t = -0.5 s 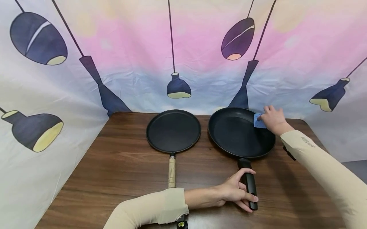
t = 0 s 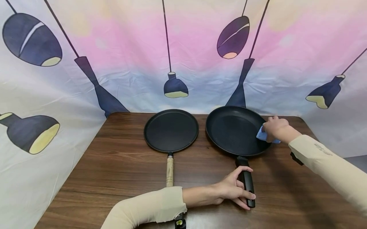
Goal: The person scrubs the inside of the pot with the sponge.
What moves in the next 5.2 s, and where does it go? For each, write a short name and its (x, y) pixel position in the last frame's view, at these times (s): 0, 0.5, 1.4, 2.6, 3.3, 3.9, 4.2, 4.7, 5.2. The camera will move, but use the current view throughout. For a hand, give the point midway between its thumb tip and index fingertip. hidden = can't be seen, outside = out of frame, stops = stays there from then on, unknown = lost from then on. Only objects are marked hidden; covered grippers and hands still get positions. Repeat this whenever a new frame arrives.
blue sponge: (258, 133) (258, 149) (218, 118) hidden (255, 149) (226, 139) (221, 128) (236, 118) (250, 133)

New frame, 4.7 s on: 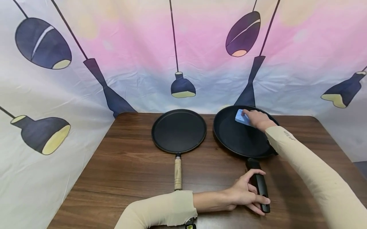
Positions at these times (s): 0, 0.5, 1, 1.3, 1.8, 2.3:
blue sponge: (245, 118) (260, 134) (250, 144) (239, 145) (233, 132) (251, 123)
right hand: (242, 118) (252, 135) (243, 147) (233, 147) (228, 135) (245, 123)

